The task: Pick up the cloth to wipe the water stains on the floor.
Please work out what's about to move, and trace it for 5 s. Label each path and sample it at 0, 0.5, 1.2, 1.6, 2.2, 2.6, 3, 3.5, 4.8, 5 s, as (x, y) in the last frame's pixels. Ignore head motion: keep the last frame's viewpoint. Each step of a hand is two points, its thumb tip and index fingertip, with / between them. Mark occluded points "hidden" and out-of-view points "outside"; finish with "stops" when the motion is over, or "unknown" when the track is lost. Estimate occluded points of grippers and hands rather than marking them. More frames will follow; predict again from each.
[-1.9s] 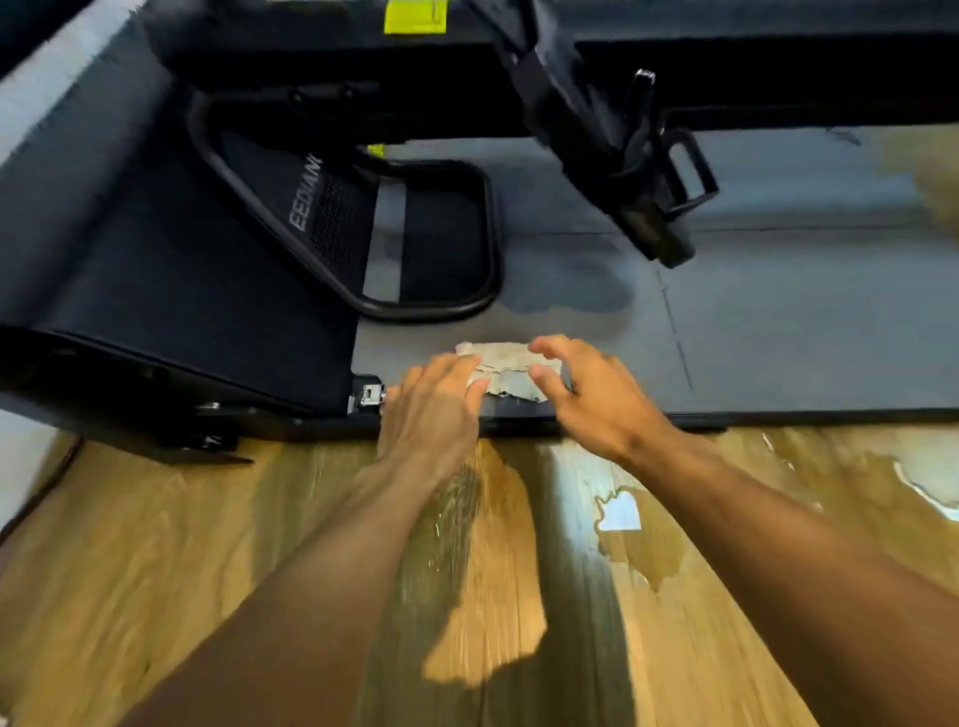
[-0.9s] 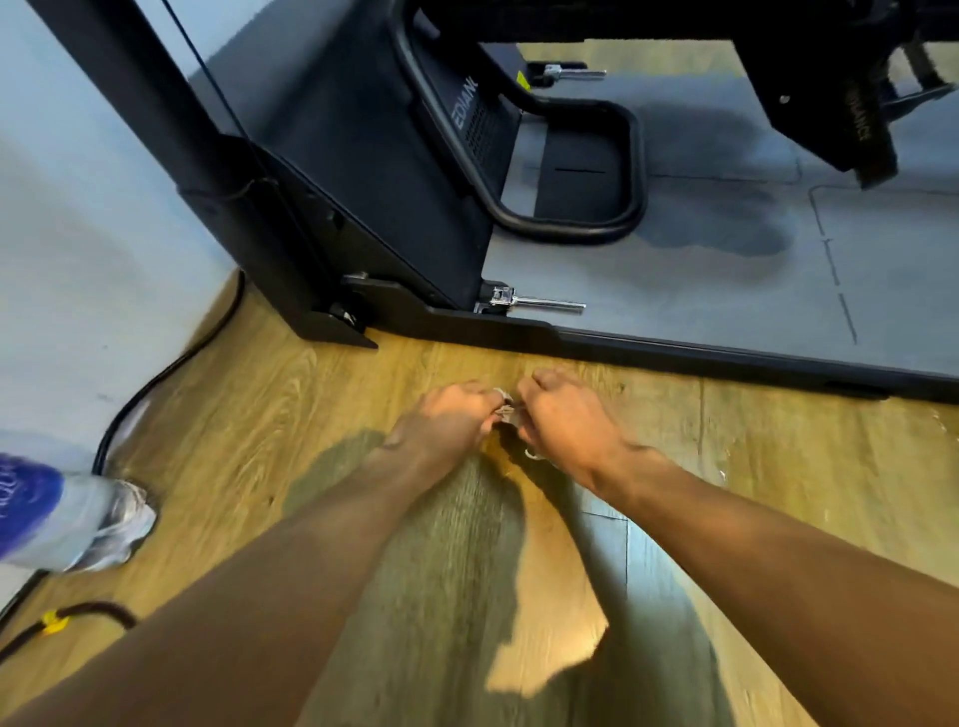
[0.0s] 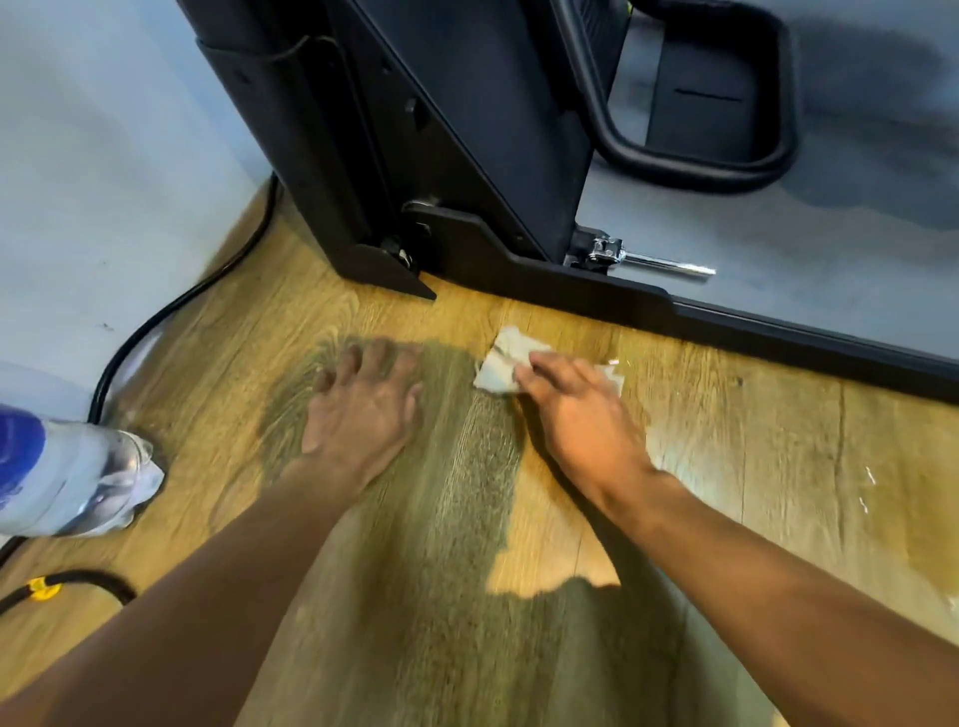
small beige cloth: (514, 361) (469, 345) (412, 426) (414, 375) (407, 412) (311, 716) (381, 479) (457, 394) (509, 431) (479, 512)
left hand: (413, 385)/(405, 347) (347, 446)/(332, 385) (338, 469)/(333, 392) (325, 479)/(329, 397) (293, 559)/(296, 476) (255, 548)/(297, 481) (279, 509)/(301, 467) (353, 490)/(345, 447) (367, 525)/(378, 463) (365, 530)/(384, 468)
right hand: (540, 418)/(519, 373) (510, 363)/(482, 335) (452, 465)/(417, 431) (477, 380)/(429, 348) (460, 420)/(424, 388) (383, 675)/(333, 652) (445, 538)/(389, 490) (520, 434)/(471, 385) (596, 458)/(532, 414) (552, 589)/(496, 525)

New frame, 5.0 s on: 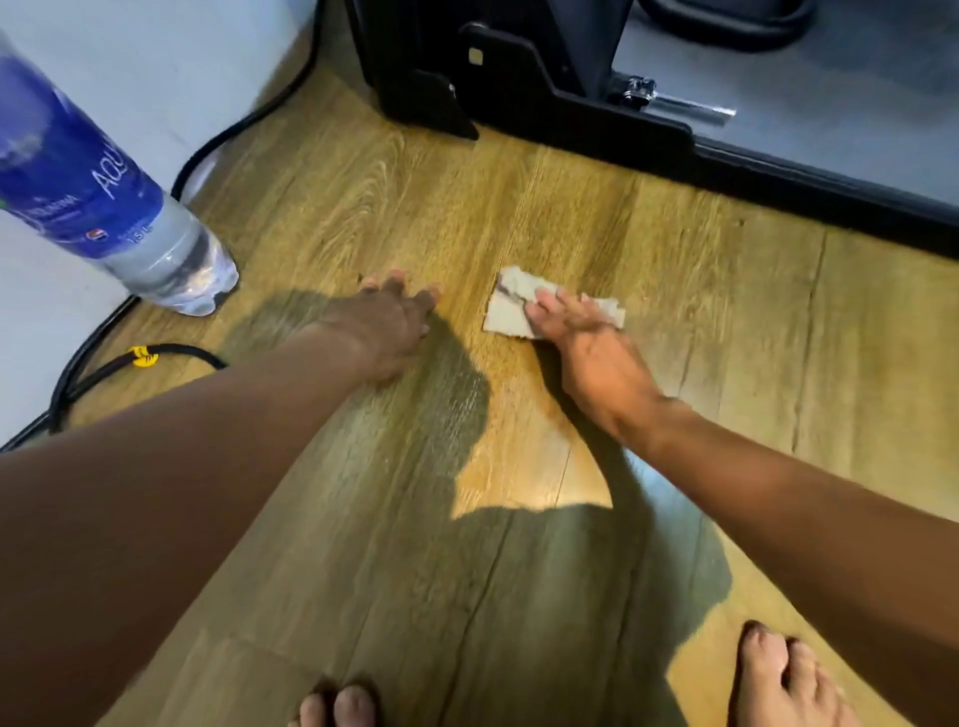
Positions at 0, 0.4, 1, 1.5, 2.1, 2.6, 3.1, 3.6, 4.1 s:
small beige cloth: (521, 304) (526, 301) (550, 258) (613, 251) (598, 366) (615, 282) (631, 252) (688, 281) (713, 246)
left hand: (420, 327)/(433, 283) (441, 324)/(450, 291) (464, 291)/(484, 249) (470, 296)/(480, 264) (488, 327)/(498, 268) (496, 332)/(535, 280) (561, 308)/(582, 258) stops
right hand: (577, 368)/(533, 321) (593, 324)/(541, 280) (614, 267)/(564, 224) (668, 299)/(633, 245) (646, 414)/(616, 365) (676, 350)/(636, 292) (701, 265)/(650, 228) (734, 328)/(705, 286) (769, 289)/(738, 242)

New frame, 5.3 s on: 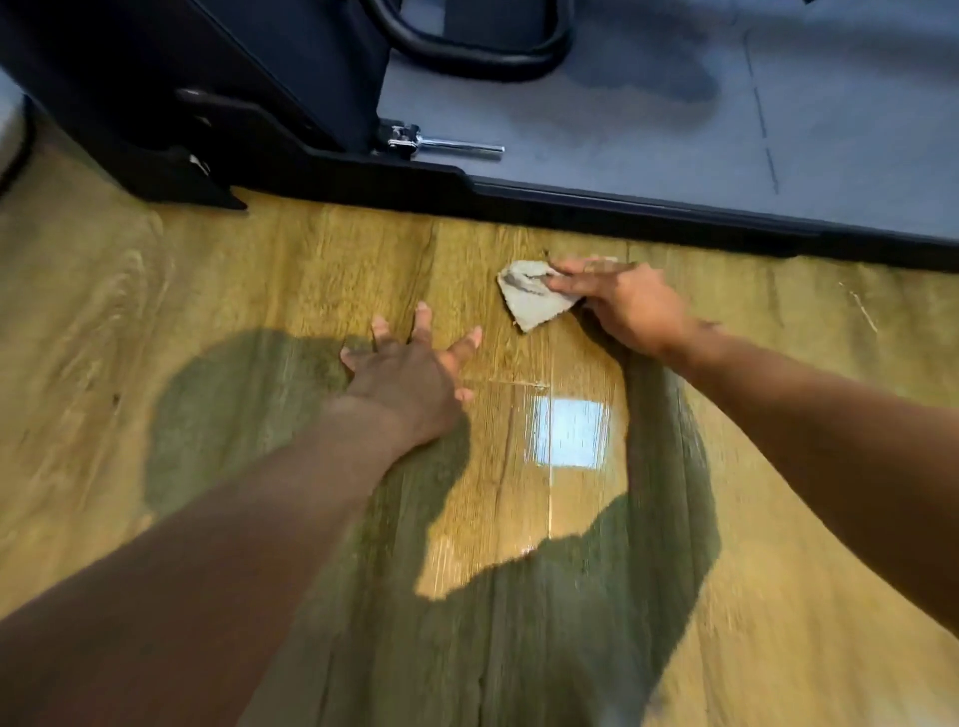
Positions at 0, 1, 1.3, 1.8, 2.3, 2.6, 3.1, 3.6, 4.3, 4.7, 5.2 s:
small beige cloth: (536, 291) (585, 463) (587, 387) (581, 433) (656, 271) (617, 446) (645, 460) (657, 344) (682, 272) (704, 475) (747, 518)
left hand: (467, 385)/(478, 321) (498, 409)/(504, 332) (513, 421)/(511, 332) (525, 412)/(531, 308) (522, 408)/(529, 307) (521, 408)/(531, 306) (548, 423)/(547, 316) (565, 429)/(567, 317) (594, 424)/(602, 306) (642, 445)/(651, 344) (650, 457)/(662, 340)
right hand: (584, 290)/(547, 275) (632, 520)/(598, 467) (650, 398)/(609, 358) (628, 451)/(596, 412) (700, 318)/(671, 275) (667, 492)/(634, 451) (700, 536)/(669, 476) (711, 379)/(682, 338) (750, 288)/(712, 260) (773, 498)/(733, 462) (813, 577)/(774, 525)

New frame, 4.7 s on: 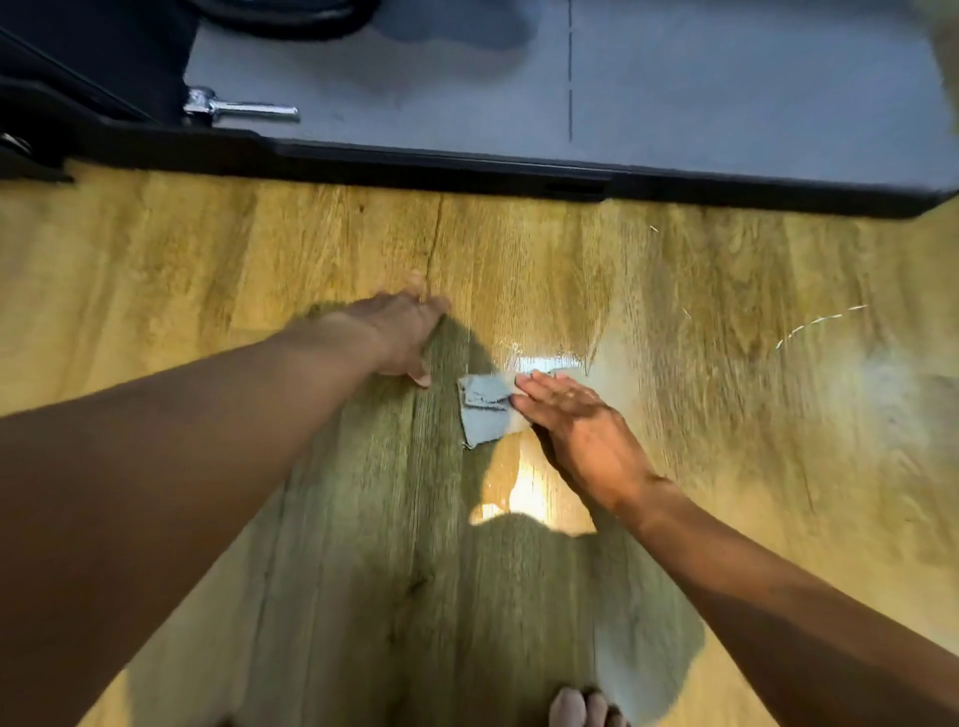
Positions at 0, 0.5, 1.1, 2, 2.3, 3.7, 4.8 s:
small beige cloth: (494, 406) (521, 441) (520, 448) (594, 227) (580, 341) (565, 452) (636, 352)
left hand: (425, 380)/(445, 289) (433, 390)/(453, 286) (457, 396)/(482, 287) (462, 391)/(494, 272) (462, 392)/(496, 269) (506, 400)/(524, 286) (510, 396)/(536, 273)
right hand: (555, 424)/(517, 394) (570, 488)/(540, 445) (576, 492)/(542, 443) (651, 236)/(619, 212) (621, 375)/(601, 341) (612, 468)/(587, 437) (701, 343)/(664, 305)

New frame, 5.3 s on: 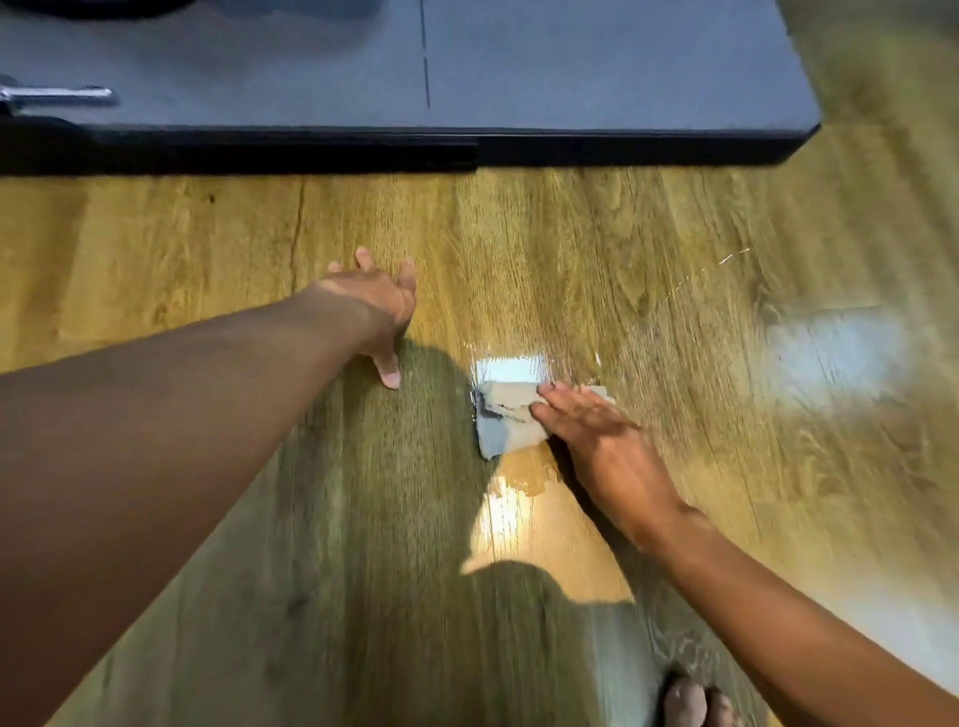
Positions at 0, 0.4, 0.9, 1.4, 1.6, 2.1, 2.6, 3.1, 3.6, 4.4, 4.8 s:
small beige cloth: (514, 415) (527, 367) (515, 262) (574, 188) (582, 252) (580, 265) (589, 269) (590, 363) (582, 188) (617, 253) (622, 280)
left hand: (395, 384)/(407, 250) (406, 391)/(443, 275) (472, 388)/(476, 259) (463, 391)/(469, 258) (467, 388)/(472, 252) (467, 385)/(481, 253) (478, 388)/(501, 265) (531, 383)/(531, 256) (514, 377)/(524, 257) (528, 377)/(529, 250) (548, 360)/(559, 251)
right hand: (594, 446)/(539, 407) (580, 410)/(546, 368) (575, 258)/(535, 233) (623, 201)/(597, 182) (627, 277)/(602, 248) (630, 311)/(603, 281) (640, 290)/(610, 263) (648, 370)/(615, 326) (636, 184)/(604, 171) (664, 278)/(639, 247) (677, 299)/(646, 262)

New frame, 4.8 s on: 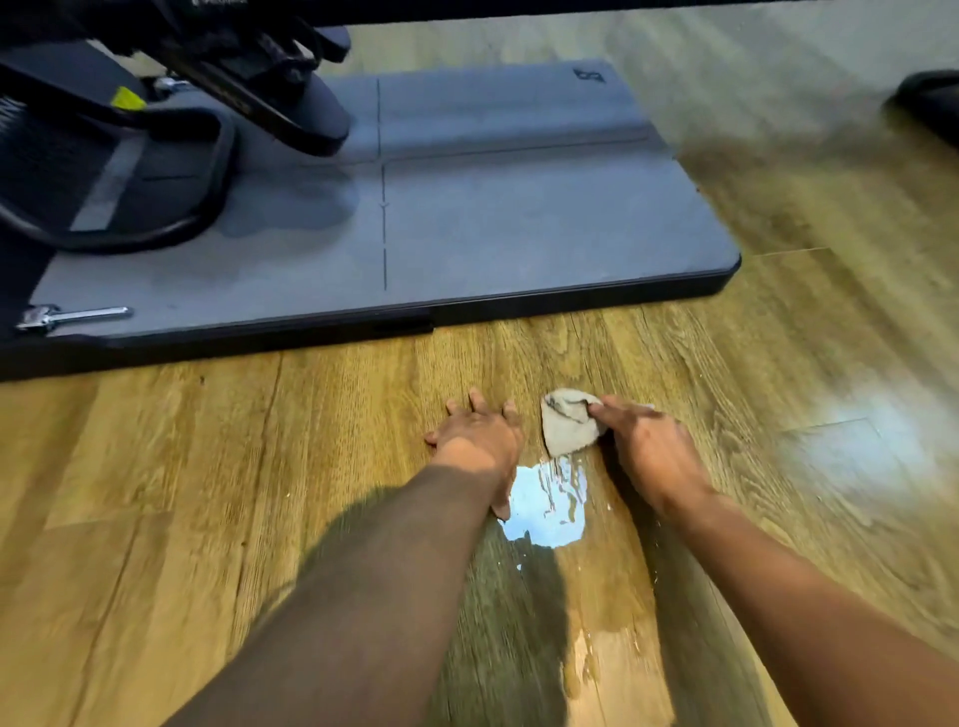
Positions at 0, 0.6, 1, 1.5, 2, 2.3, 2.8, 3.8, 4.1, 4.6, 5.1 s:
small beige cloth: (574, 420) (580, 435) (563, 390) (622, 339) (612, 386) (632, 549) (642, 503) (669, 407) (682, 381) (692, 423) (670, 367)
left hand: (503, 510)/(508, 398) (531, 497)/(527, 399) (541, 497)/(525, 377) (533, 495)/(522, 386) (532, 491)/(553, 400) (543, 492)/(553, 409) (571, 514)/(558, 384) (565, 513)/(559, 384) (585, 503)/(568, 386) (611, 506)/(619, 383) (612, 502)/(617, 378)
right hand: (629, 435)/(594, 401) (645, 455)/(601, 415) (615, 387)/(581, 362) (662, 357)/(637, 340) (654, 400)/(626, 376) (689, 575)/(650, 534) (693, 542)/(667, 499) (719, 415)/(690, 395) (723, 416)/(701, 397) (756, 438)/(718, 406) (716, 364)/(688, 343)

